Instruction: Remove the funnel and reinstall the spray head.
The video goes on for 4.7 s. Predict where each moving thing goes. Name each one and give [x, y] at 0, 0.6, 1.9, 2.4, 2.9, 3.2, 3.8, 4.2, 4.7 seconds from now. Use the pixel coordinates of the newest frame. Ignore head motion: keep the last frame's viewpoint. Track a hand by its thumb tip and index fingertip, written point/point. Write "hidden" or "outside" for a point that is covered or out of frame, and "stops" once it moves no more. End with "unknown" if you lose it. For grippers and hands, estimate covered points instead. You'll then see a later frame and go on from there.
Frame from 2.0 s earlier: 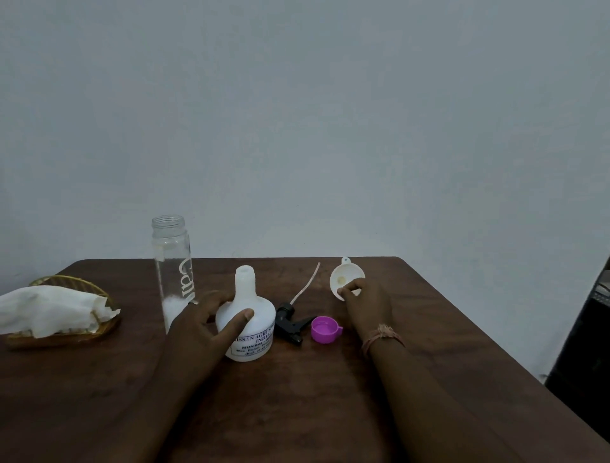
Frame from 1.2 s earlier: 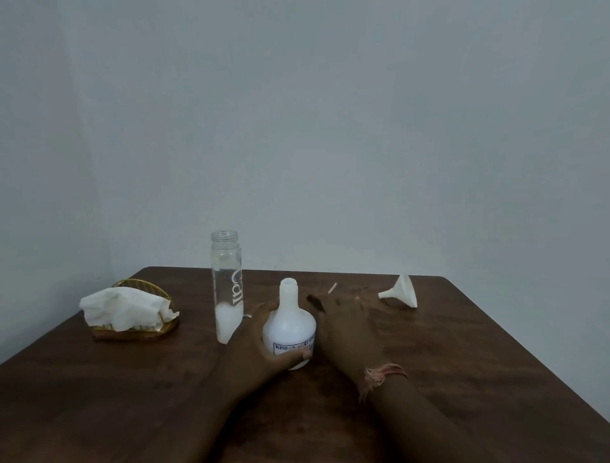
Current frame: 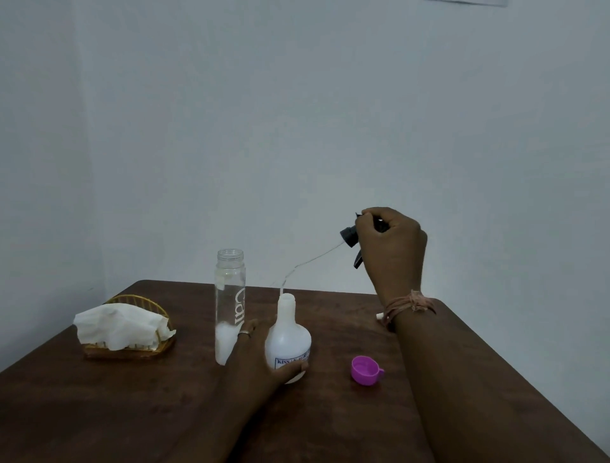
black trigger spray head: [362, 232] [382, 215] [300, 284] [298, 284] [291, 283] [292, 297] [294, 288] [293, 288] [298, 290]
white labeled spray bottle: [288, 343] [292, 349] [292, 348] [293, 347] [293, 350] [299, 352] [300, 353] [300, 352] [301, 360]
left hand: [308, 364]/[276, 320] [304, 353]/[278, 314] [308, 356]/[282, 313] [307, 353]/[280, 304] [298, 322]/[281, 290] [292, 304]/[289, 291] [286, 303]/[296, 292] [287, 310]/[291, 296] [289, 317]/[296, 294]
right hand: [370, 216]/[358, 220] [390, 201]/[376, 209] [294, 292]/[285, 273] [292, 293]/[284, 277] [290, 289]/[287, 279] [287, 272]/[294, 294] [301, 297]/[290, 286] [294, 305]/[295, 298] [291, 305]/[285, 294]

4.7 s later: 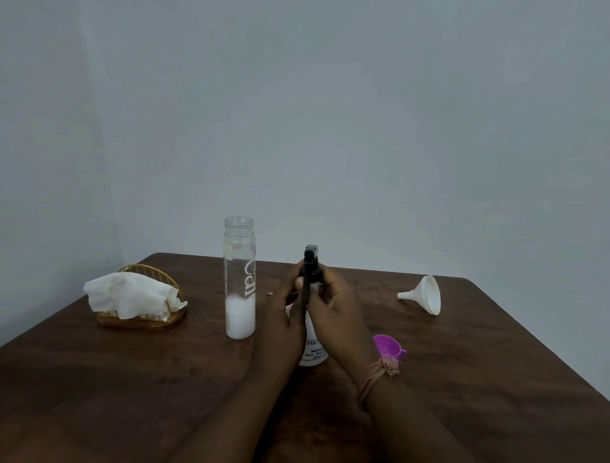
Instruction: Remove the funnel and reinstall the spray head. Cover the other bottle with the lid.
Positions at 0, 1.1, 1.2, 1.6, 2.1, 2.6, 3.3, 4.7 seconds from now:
black trigger spray head: [311, 262] [309, 258] [311, 259] [313, 258] [313, 256] [315, 255] [330, 250] [327, 243]
white labeled spray bottle: [314, 338] [318, 341] [321, 342] [328, 342] [328, 347] [325, 353] [332, 333] [330, 314]
purple bottle lid: [387, 347] [387, 347] [387, 347] [387, 347] [387, 347] [387, 347] hidden [294, 215]
tall clear bottle: [240, 278] [240, 278] [240, 278] [240, 278] [240, 278] [240, 278] [240, 278] [270, 272]
left hand: [301, 292]/[309, 268] [307, 295]/[328, 274] [312, 294]/[327, 271] [327, 305]/[319, 275] [324, 305]/[328, 290] [319, 307]/[327, 306] [325, 315]/[317, 283] [285, 293]/[257, 267]
right hand: [303, 278]/[297, 267] [306, 277]/[320, 273] [310, 275]/[317, 268] [315, 275]/[309, 287] [314, 275]/[310, 272] [312, 274]/[307, 286] [324, 282]/[326, 279] [266, 214]/[287, 203]

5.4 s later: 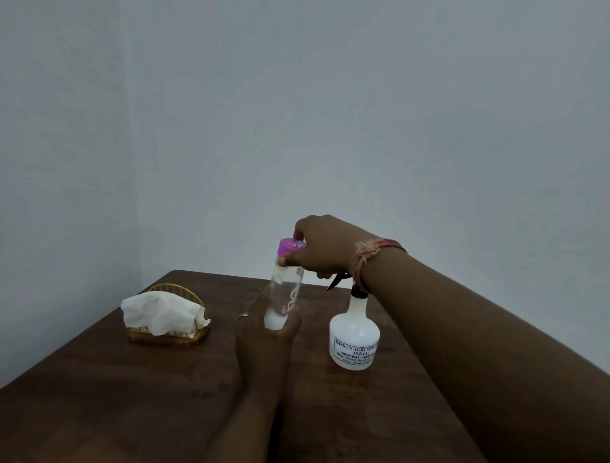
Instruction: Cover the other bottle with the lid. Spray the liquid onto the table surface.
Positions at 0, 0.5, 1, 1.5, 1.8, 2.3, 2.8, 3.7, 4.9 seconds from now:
black trigger spray head: [347, 279] [347, 279] [347, 279] [347, 279] [347, 279] [347, 279] [347, 279] [356, 275] [431, 344]
white labeled spray bottle: [355, 337] [355, 337] [355, 337] [355, 337] [355, 337] [355, 337] [355, 337] [354, 343] [512, 456]
purple bottle lid: [291, 248] [300, 249] [302, 250] [294, 249] [291, 247] [280, 250] [274, 241] [269, 238] [269, 238]
tall clear bottle: [283, 291] [289, 292] [289, 290] [285, 287] [284, 287] [273, 286] [266, 284] stops
left hand: [297, 311]/[273, 287] [301, 312]/[278, 284] [300, 309]/[279, 286] [297, 307]/[274, 283] [295, 306]/[274, 283] [288, 303]/[268, 285] [258, 322]/[245, 292] [287, 312]/[291, 285] [274, 348]/[275, 324]
right hand: [280, 259]/[299, 248] [300, 274]/[292, 244] [292, 235]/[284, 227] [299, 260]/[275, 238] [280, 254]/[275, 232] [262, 286]/[276, 227] [255, 272]/[277, 260] [330, 289]/[334, 281] [420, 296]/[415, 363]

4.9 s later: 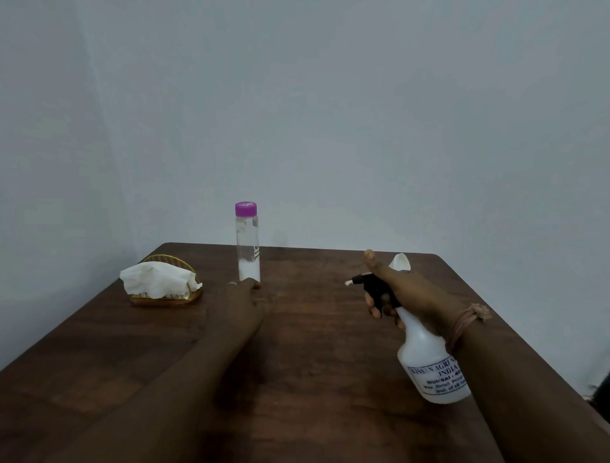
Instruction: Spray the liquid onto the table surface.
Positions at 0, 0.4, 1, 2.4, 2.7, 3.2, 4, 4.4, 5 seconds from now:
black trigger spray head: [375, 286] [374, 286] [377, 288] [376, 271] [382, 256] [368, 294] [377, 254] [355, 231] [336, 228]
white labeled spray bottle: [431, 361] [428, 360] [435, 363] [410, 358] [400, 345] [423, 384] [388, 330] [350, 288] [333, 280]
left hand: [257, 301]/[258, 283] [260, 302]/[257, 288] [258, 301]/[258, 285] [270, 275]/[261, 270] [267, 276]/[260, 274] [267, 264]/[262, 269] [249, 285]/[248, 286] [226, 294]/[221, 295] [232, 298]/[230, 297]
right hand: [368, 250]/[368, 303] [357, 250]/[377, 271] [363, 249]/[386, 266] [384, 235]/[359, 286] [391, 223]/[358, 258] [370, 258]/[364, 313] [370, 226]/[357, 255] [336, 238]/[342, 238] [323, 265]/[333, 265]

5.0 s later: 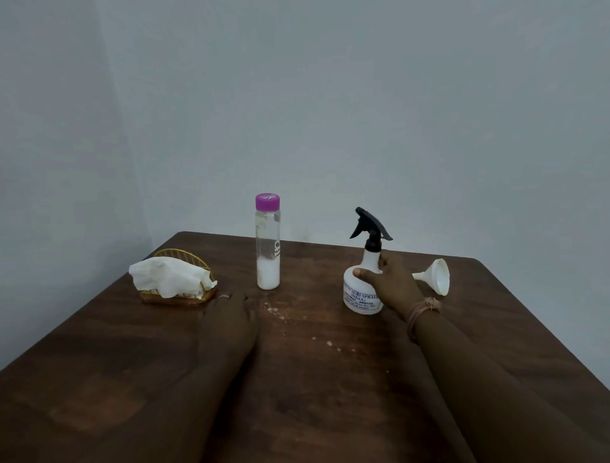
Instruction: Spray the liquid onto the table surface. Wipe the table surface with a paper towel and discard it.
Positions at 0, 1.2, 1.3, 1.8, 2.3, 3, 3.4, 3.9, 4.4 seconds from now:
white plastic funnel: [436, 277] [436, 277] [436, 277] [397, 254] [390, 252] [381, 256] stops
black trigger spray head: [371, 227] [344, 208] stops
white labeled spray bottle: [363, 286] [342, 260] stops
purple bottle lid: [267, 201] [295, 195] stops
tall clear bottle: [268, 247] [294, 235] stops
white paper towel: [169, 276] [169, 276] [169, 276] [169, 276] [169, 276] [158, 274] [150, 273] [198, 221] [319, 283]
left hand: [248, 302]/[246, 299] [309, 263]/[289, 245] [309, 264]/[285, 244] [287, 264]/[271, 240] [172, 256]/[181, 236] [154, 276]/[142, 279] [135, 256]/[124, 270] [198, 175]/[200, 186] [304, 267]/[308, 264]
right hand: [352, 269]/[364, 269] [339, 245]/[349, 229] [362, 244]/[374, 226] [399, 265]/[393, 264] [363, 244]/[364, 256] [178, 305]/[175, 273] [164, 264]/[169, 254] [213, 199]/[207, 209] [325, 244]/[309, 259]

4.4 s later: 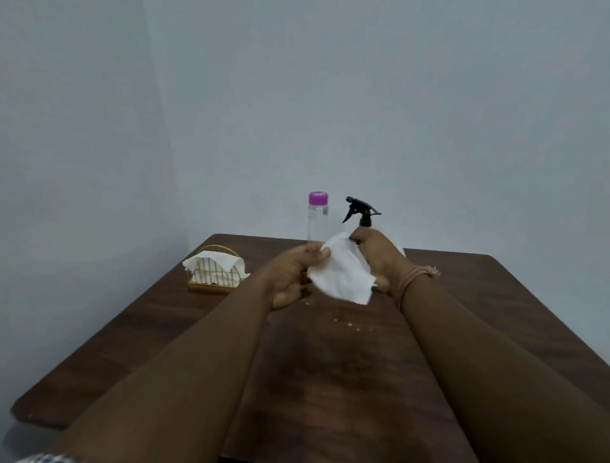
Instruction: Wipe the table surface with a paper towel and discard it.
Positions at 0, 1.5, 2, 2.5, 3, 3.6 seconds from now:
white paper towel: [342, 270] [304, 294] [350, 302] [405, 317] [327, 294] [402, 360]
left hand: [330, 255]/[332, 254] [265, 284]/[267, 276] [299, 280]/[299, 277] [340, 293]/[343, 289] [277, 280]/[277, 277] [353, 294]/[355, 295]
right hand: [347, 237]/[333, 251] [277, 320]/[267, 286] [321, 303]/[327, 284] [373, 313]/[382, 294] [297, 301]/[303, 282] [346, 354]/[352, 323]

